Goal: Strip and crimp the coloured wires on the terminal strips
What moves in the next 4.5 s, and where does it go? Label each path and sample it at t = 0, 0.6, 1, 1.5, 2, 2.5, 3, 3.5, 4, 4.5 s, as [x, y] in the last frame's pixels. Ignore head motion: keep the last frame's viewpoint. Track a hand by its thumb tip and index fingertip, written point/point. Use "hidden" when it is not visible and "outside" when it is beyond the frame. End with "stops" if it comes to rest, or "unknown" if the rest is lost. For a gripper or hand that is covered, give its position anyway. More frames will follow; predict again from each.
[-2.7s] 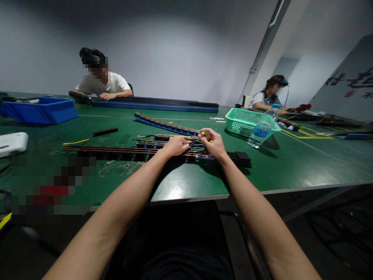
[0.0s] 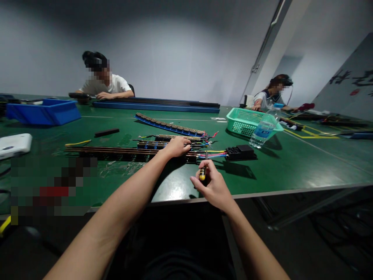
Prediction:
yellow-handled pliers: [203, 171] [211, 171] [209, 145] [220, 136] [194, 153] [222, 131] [216, 128] [207, 135] [229, 148] [222, 169]
right hand: [193, 177]/[199, 170] [208, 159]/[212, 169] [212, 139]/[211, 137] [234, 123]/[213, 125] [188, 158]/[184, 155] [221, 123]/[222, 114] [213, 122]/[214, 120] [202, 132]/[201, 129] [233, 142]/[236, 133] [218, 176]/[226, 158]

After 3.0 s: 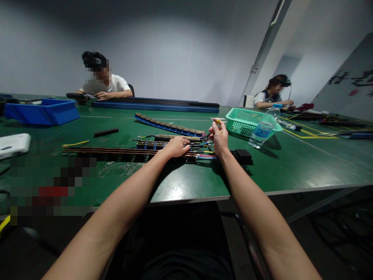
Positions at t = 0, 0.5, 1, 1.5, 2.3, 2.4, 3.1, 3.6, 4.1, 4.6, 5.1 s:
yellow-handled pliers: [215, 128] [206, 135] [228, 148] [222, 169] [208, 173] [214, 167] [198, 164] [198, 168] [218, 168] [214, 168] [211, 146]
right hand: [212, 122]/[213, 120] [201, 132]/[200, 129] [232, 143]/[235, 133] [217, 176]/[226, 159] [199, 178]/[202, 159] [202, 174]/[209, 158] [202, 164]/[197, 164] [192, 170]/[196, 163] [237, 151]/[220, 157] [234, 159]/[214, 158] [233, 129]/[206, 131]

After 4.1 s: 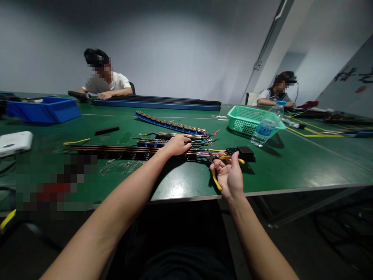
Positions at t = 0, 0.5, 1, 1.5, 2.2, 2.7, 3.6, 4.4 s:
yellow-handled pliers: [219, 166] [215, 167] [212, 144] [216, 139] [216, 140] [192, 152] [212, 140] [205, 137]
right hand: [239, 149]/[221, 155] [236, 157]/[216, 157] [235, 127]/[208, 129] [223, 125]/[210, 131] [221, 129]/[208, 127] [186, 155]/[183, 152] [219, 131]/[211, 127] [201, 137]/[202, 130]

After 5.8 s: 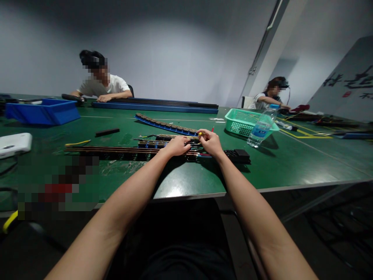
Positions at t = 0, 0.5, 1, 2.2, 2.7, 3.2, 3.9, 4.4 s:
yellow-handled pliers: [202, 137] [216, 130] [233, 164] [209, 169] [215, 172] [213, 141] [216, 134] [191, 156]
right hand: [199, 137]/[197, 134] [215, 122]/[213, 122] [246, 162]/[243, 152] [200, 168]/[205, 167] [209, 164]/[210, 165] [200, 145]/[207, 125] [219, 127]/[213, 125] [186, 157]/[181, 152]

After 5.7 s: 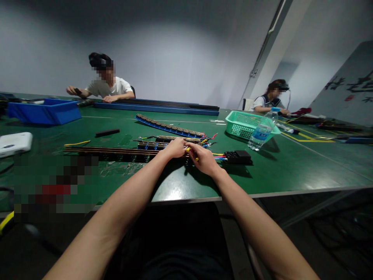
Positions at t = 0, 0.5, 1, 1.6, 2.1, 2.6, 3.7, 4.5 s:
yellow-handled pliers: [192, 152] [222, 135] [215, 132] [219, 132] [228, 155] [218, 168] [212, 168] [210, 171]
left hand: [188, 149]/[191, 146] [189, 147]/[191, 145] [190, 147]/[192, 145] [190, 147]/[192, 145] [190, 147]/[191, 142] [191, 147]/[189, 136] stops
right hand: [190, 153]/[184, 145] [223, 130]/[221, 123] [211, 124]/[210, 124] [220, 124]/[216, 126] [245, 152]/[233, 140] [209, 172]/[215, 160] [205, 163]/[209, 162] [205, 169]/[208, 161]

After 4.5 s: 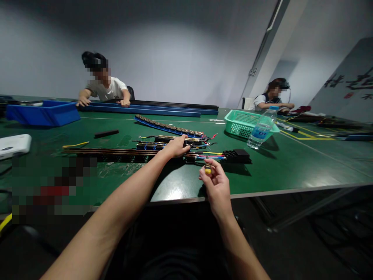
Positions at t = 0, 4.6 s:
yellow-handled pliers: [208, 170] [219, 131]
right hand: [203, 168]/[206, 160] [226, 121]/[219, 124]

